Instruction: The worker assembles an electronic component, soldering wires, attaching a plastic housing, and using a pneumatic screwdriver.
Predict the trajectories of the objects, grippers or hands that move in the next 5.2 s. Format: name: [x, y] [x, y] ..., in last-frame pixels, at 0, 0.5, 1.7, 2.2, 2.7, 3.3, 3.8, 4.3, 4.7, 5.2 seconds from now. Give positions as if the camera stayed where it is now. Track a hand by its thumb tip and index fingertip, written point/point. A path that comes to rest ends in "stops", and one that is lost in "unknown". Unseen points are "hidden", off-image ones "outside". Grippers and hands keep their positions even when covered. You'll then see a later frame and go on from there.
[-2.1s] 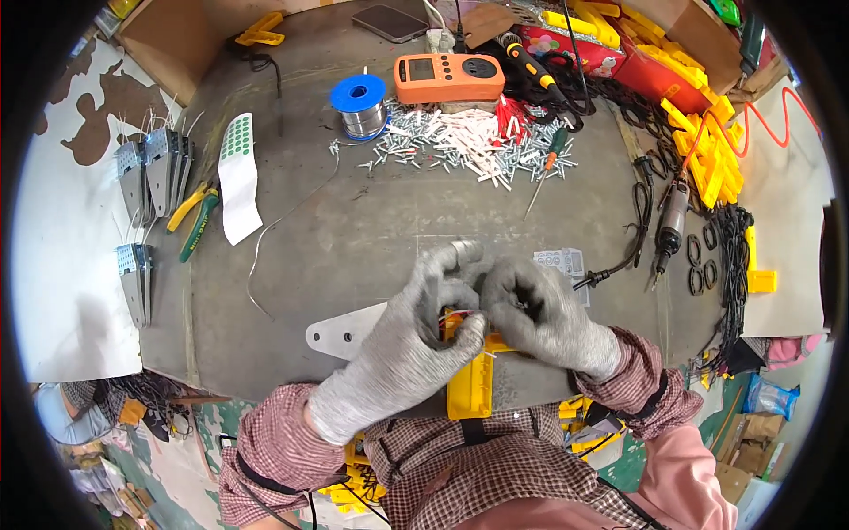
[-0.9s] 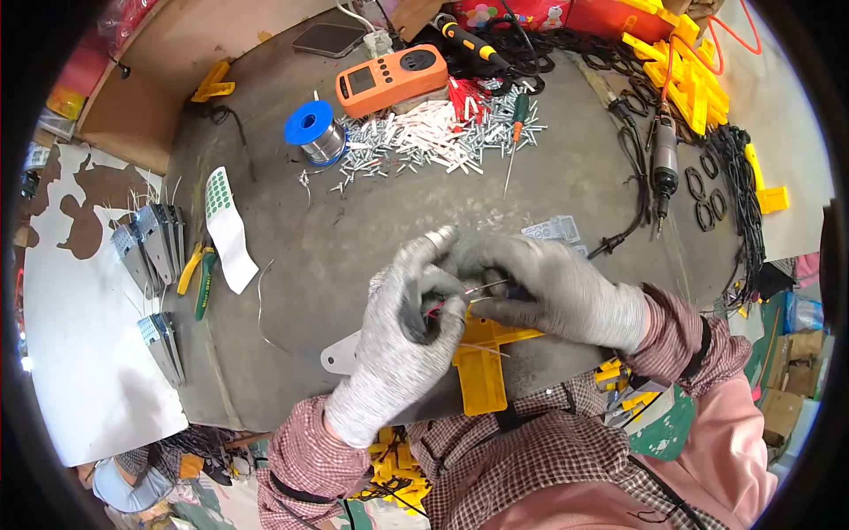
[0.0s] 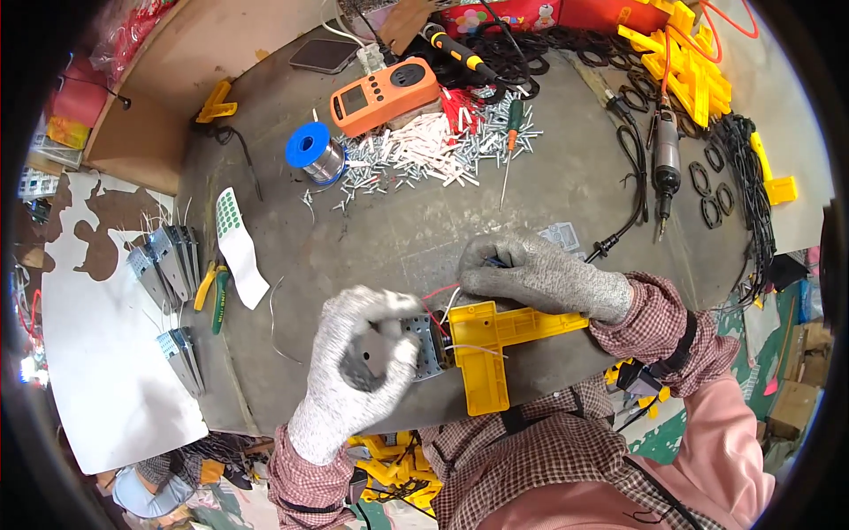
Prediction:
black power cord: [638, 179] [639, 179] [634, 171] [633, 167] [632, 160] stops
left hand: [408, 343]/[405, 300] [434, 372]/[455, 336] [473, 340]/[473, 322] [471, 331]/[464, 305] [462, 350]/[474, 337] [472, 340]/[455, 290] [462, 344]/[487, 302] [447, 339]/[486, 311] [460, 333]/[457, 292] [386, 308]/[366, 247]
right hand: [468, 285]/[471, 289] [467, 288]/[463, 281] [497, 310]/[486, 302] [502, 321]/[488, 299] [495, 325]/[478, 306] [498, 331]/[476, 308] [493, 328]/[469, 296] [486, 325]/[469, 297] [501, 325]/[478, 304] [532, 312]/[510, 259]

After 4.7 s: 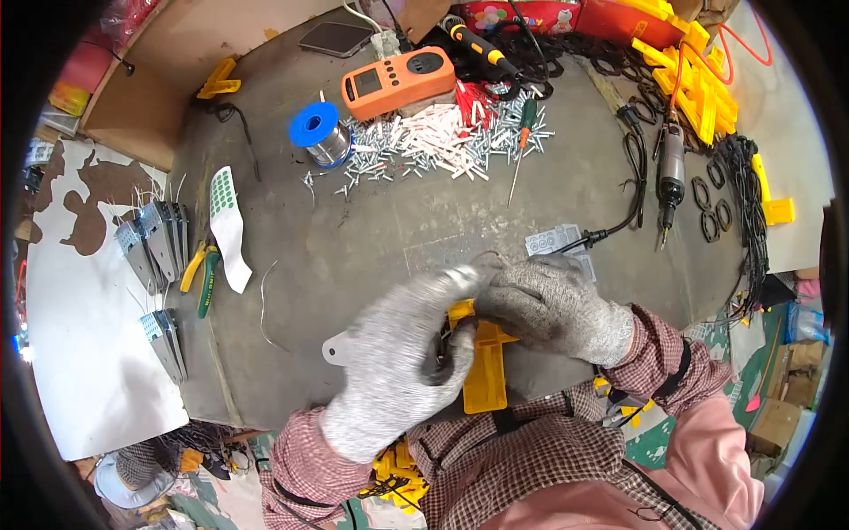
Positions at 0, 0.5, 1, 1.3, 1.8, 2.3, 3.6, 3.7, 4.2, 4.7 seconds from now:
black and yellow soldering iron: [486, 50] [486, 50] [539, 11] [514, 140] [507, 148] [506, 144] [512, 172] [510, 174] [555, 102] [471, 52]
length of solder wire: [265, 273] [265, 273] [321, 261] [365, 232] [374, 237] [378, 239] [394, 268] [393, 269] [277, 264] [303, 280]
left hand: [463, 331]/[465, 287] [386, 301]/[369, 236] [374, 321]/[372, 301] [417, 284]/[441, 264] [432, 278]/[435, 234] [438, 278]/[445, 235] [459, 321]/[460, 267] [454, 319]/[454, 272] [250, 333]/[247, 289] [563, 284]/[547, 256]
right hand: [502, 325]/[481, 302] [537, 313]/[518, 258] [520, 12]/[522, 5] [515, 98]/[503, 123] [508, 106]/[499, 129] [511, 102]/[500, 128] [514, 117]/[507, 146] [504, 143]/[497, 154] [557, 67]/[547, 78] [486, 70]/[490, 59]

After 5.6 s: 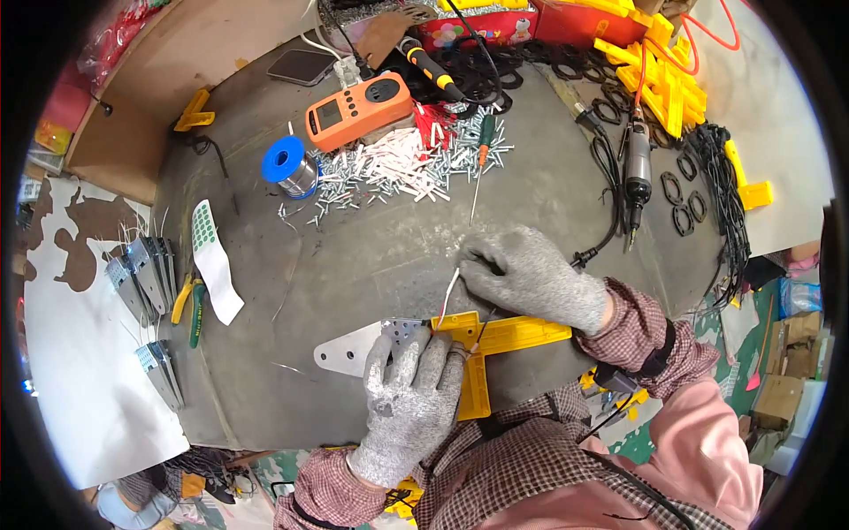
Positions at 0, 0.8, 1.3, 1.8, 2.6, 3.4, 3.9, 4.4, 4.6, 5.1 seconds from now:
yellow housing with metal heating plate: [454, 341] [450, 339] [462, 337] [414, 320] [428, 312] [423, 332] [424, 320] [420, 320] [414, 321] [426, 334]
black power cord: [610, 179] [610, 187] [610, 182] [608, 172] [608, 172] [608, 172] [575, 188] [587, 189] [577, 181] [584, 185]
green and orange screwdriver: [483, 155] [483, 155] [483, 155] [478, 157] [501, 282] [469, 174] [487, 138] stops
left hand: [443, 381]/[454, 351] [433, 368]/[442, 356] [451, 350]/[463, 340] [448, 379]/[431, 335] [471, 373]/[446, 327] [460, 347]/[456, 277] [430, 335]/[427, 305] [448, 361]/[449, 331] [452, 370]/[444, 337] [477, 395]/[453, 350]
right hand: [471, 272]/[478, 265] [467, 281]/[477, 268] [465, 277]/[472, 260] [499, 132]/[482, 121] [462, 303]/[472, 293] [498, 228]/[487, 190] [543, 295]/[531, 273] [477, 330]/[447, 309] [484, 282]/[452, 270] outside

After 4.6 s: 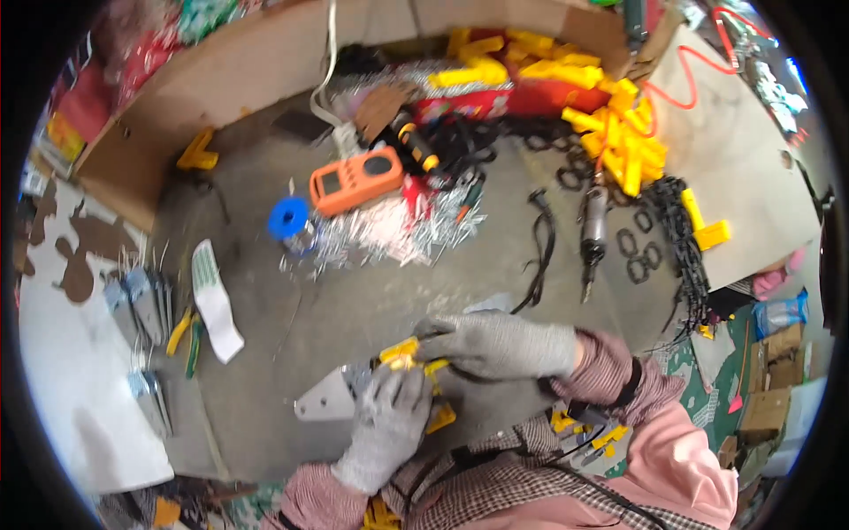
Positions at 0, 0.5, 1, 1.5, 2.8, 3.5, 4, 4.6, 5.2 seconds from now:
yellow housing with metal heating plate: [401, 368] [411, 382] [412, 371] [409, 364] [414, 359] [406, 365] [409, 369] [396, 369] [397, 367]
black power cord: [543, 249] [549, 252] [549, 252] [549, 252] [510, 304] [544, 243] stops
yellow plastic housing cover: hidden hidden [610, 185] [658, 267] [576, 267] [436, 356] [437, 359] [428, 361] [425, 357]
left hand: [434, 411]/[428, 382] [456, 434]/[434, 395] [479, 427]/[440, 385] [469, 422]/[436, 382] [463, 436]/[443, 400] [444, 446]/[433, 409] [436, 341]/[411, 294] [329, 267]/[328, 249] [421, 446]/[445, 425]
right hand: [462, 336]/[435, 326] [457, 70]/[449, 55] [638, 192]/[648, 171] [562, 283]/[556, 267] [516, 307]/[504, 262] [447, 357]/[439, 333] [440, 307]/[447, 298] [365, 260]/[365, 246] [468, 425]/[458, 411]

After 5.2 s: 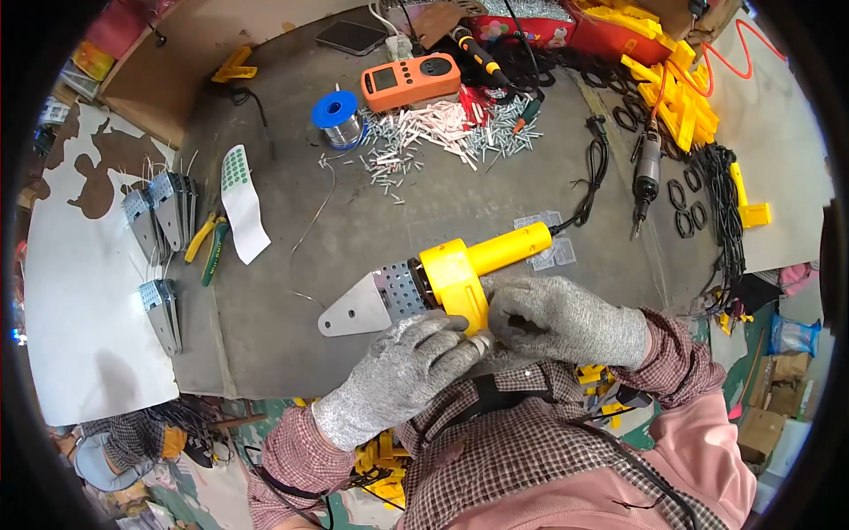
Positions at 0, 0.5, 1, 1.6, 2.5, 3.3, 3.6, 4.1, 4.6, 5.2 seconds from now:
left hand: [450, 367]/[481, 343] [435, 354]/[446, 325] [383, 178]/[370, 172] [370, 212]/[376, 194] [409, 210]/[426, 189] [443, 282]/[445, 228] [517, 266]/[513, 220] [451, 371]/[446, 350] [462, 368]/[453, 340] [462, 356]/[460, 298]
right hand: [507, 345]/[497, 328] [505, 327]/[483, 307] [408, 163]/[408, 153] [542, 259]/[540, 238] [531, 269]/[534, 254] [587, 226]/[599, 193] [636, 166]/[665, 141] [495, 284]/[485, 237] [495, 278]/[486, 235] [491, 271]/[477, 232]

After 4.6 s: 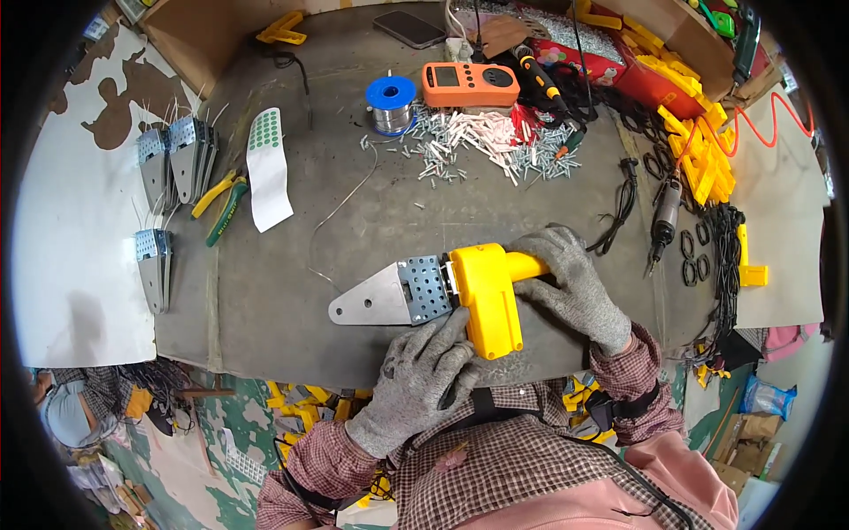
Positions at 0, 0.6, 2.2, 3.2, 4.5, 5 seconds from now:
yellow housing with metal heating plate: [462, 281] [453, 276] [450, 292] [462, 283] [474, 294] [449, 295]
yellow plastic housing cover: [491, 278] [480, 273] [490, 299] [500, 289] [494, 302] [482, 293]
silver pneumatic screwdriver: [665, 219] [665, 219] [679, 229] [738, 341] [616, 231] [640, 219]
left hand: [469, 374]/[466, 345] [471, 363]/[482, 304] [544, 285]/[545, 241] [547, 282]/[534, 253] [474, 294]/[467, 245] [469, 301]/[453, 247]
right hand: [516, 291]/[515, 247] [515, 282]/[508, 242] [677, 270]/[654, 195] [708, 326]/[667, 346] [475, 278]/[462, 214] [660, 191]/[640, 190]

